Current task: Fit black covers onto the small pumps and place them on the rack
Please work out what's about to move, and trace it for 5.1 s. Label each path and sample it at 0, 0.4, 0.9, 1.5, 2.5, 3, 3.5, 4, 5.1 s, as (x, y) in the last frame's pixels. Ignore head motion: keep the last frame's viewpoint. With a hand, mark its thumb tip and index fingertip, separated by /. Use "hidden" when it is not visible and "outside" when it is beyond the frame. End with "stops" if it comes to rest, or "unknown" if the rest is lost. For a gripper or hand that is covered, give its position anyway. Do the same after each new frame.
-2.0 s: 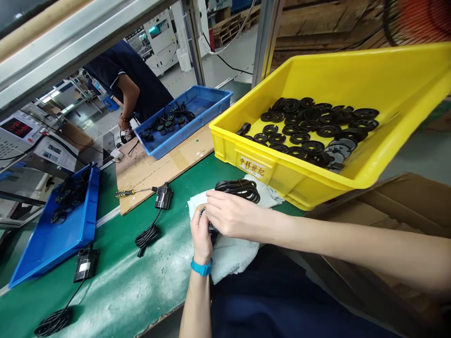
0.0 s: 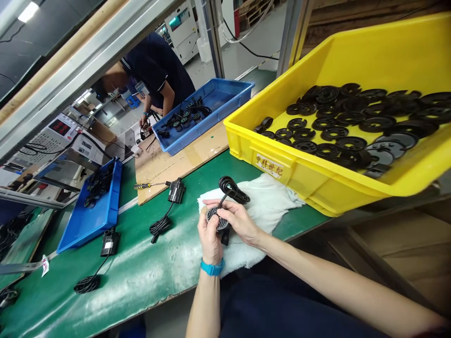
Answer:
small black pump with cable: (220, 225) (220, 225) (220, 224) (224, 232) (266, 254) (196, 181) (197, 173) (195, 179) (195, 179)
small black pump with cable: (176, 192) (176, 192) (176, 192) (176, 192) (176, 192) (176, 192) (176, 192) (178, 197) (224, 211)
left hand: (216, 214)/(218, 207) (206, 210)/(215, 207) (221, 219)/(210, 204) (212, 223)/(209, 212) (229, 233)/(260, 224) (206, 190)/(198, 177) (203, 175)/(191, 169) (168, 228)/(165, 220) (218, 229)/(205, 205)
right hand: (215, 211)/(206, 205) (214, 211)/(205, 206) (216, 210)/(205, 206) (229, 192)/(205, 193) (241, 200)/(241, 205) (207, 161)/(212, 165) unknown

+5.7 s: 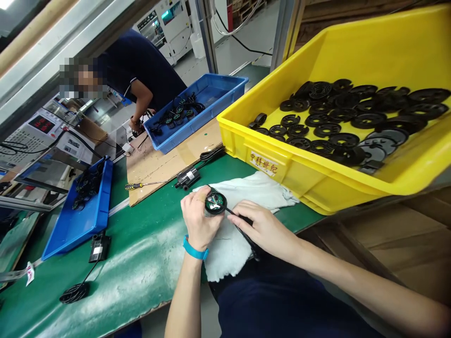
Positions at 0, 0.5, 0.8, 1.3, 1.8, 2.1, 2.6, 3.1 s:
small black pump with cable: (215, 204) (215, 210) (221, 211) (228, 212) (223, 208) (224, 206) hidden hidden
left hand: (220, 205)/(210, 190) (227, 205)/(208, 202) (238, 214)/(221, 196) (245, 222)/(230, 194) (219, 192)/(211, 168) (327, 122)/(322, 112) (317, 173)/(352, 136) (304, 169)/(335, 145)
right hand: (230, 217)/(237, 227) (230, 201)/(220, 205) (239, 197)/(230, 203) (235, 198)/(244, 208) (232, 196)/(242, 204) (231, 195)/(239, 200) (226, 199)/(244, 206) (229, 201)/(249, 206)

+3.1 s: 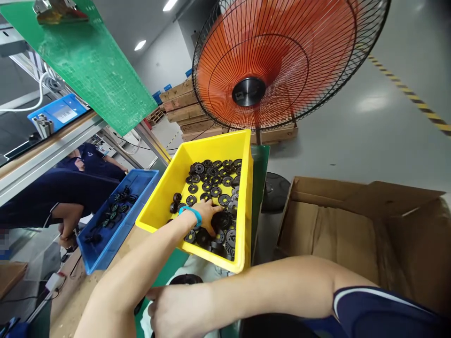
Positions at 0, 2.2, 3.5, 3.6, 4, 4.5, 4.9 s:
left hand: (215, 240)/(223, 209) (201, 220)/(210, 212) (185, 214)/(184, 200) (187, 222)/(186, 202) (187, 225)/(183, 208) (187, 221)/(184, 213) (183, 223)/(189, 209)
right hand: (163, 334)/(177, 335) outside outside outside outside outside outside

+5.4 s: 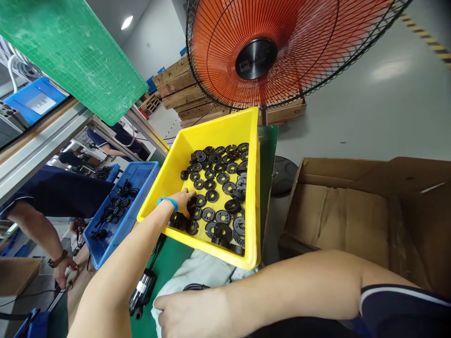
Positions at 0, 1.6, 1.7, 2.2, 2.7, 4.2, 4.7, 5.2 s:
round black patterned pump cover: hidden (78, 279) (75, 307) (96, 309) outside outside stops
small black round cap: hidden hidden (84, 318) (100, 328) stops
left hand: (186, 218)/(196, 196) (94, 291)/(82, 264) (92, 318)/(79, 293) (105, 308)/(100, 303) outside (185, 332)/(157, 332) (185, 334)/(152, 327) outside
right hand: (173, 333)/(189, 337) outside outside (169, 331)/outside (164, 323)/(177, 329) (164, 323)/(182, 314) (165, 329)/(187, 322) unknown

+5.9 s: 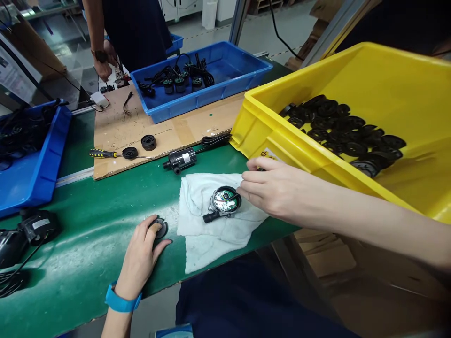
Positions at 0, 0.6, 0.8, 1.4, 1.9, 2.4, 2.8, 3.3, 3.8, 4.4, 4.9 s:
round black patterned pump cover: (159, 228) (158, 230) (161, 230) (204, 209) (226, 198) (229, 198) (229, 198) (230, 197) (229, 198) stops
left hand: (165, 236)/(163, 228) (158, 226)/(151, 214) (165, 243)/(165, 219) (210, 217)/(200, 196) (233, 207)/(227, 187) (237, 209)/(229, 188) (245, 213)/(227, 188) (249, 212)/(227, 185) (242, 207)/(228, 186) (237, 206)/(229, 188) (237, 205)/(230, 188)

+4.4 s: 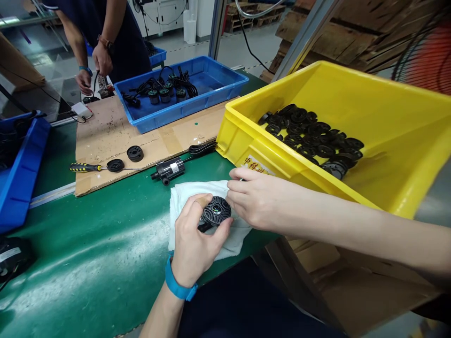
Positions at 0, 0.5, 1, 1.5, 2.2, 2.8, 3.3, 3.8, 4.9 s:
small black pump with cable: (214, 214) (213, 215) (219, 214) (219, 216) (224, 216) (228, 211) (226, 213) (225, 214) (228, 211)
round black patterned pump cover: (216, 209) (214, 211) (219, 208) (220, 211) (225, 212) (230, 208) (233, 208) (231, 209) (229, 210)
left hand: (226, 217)/(217, 199) (226, 216)/(217, 199) (230, 215)/(216, 197) (228, 218)/(215, 199) (214, 203)/(207, 200) (219, 204)/(216, 197) (231, 210)/(224, 200) (227, 211)/(223, 202) (224, 214)/(220, 187)
right hand: (228, 202)/(243, 210) (227, 198)/(240, 207) (245, 205)/(236, 196) (230, 205)/(216, 185) (228, 204)/(217, 185) (235, 199)/(223, 186) (230, 198)/(221, 192) (224, 201)/(217, 194) (250, 182)/(202, 192)

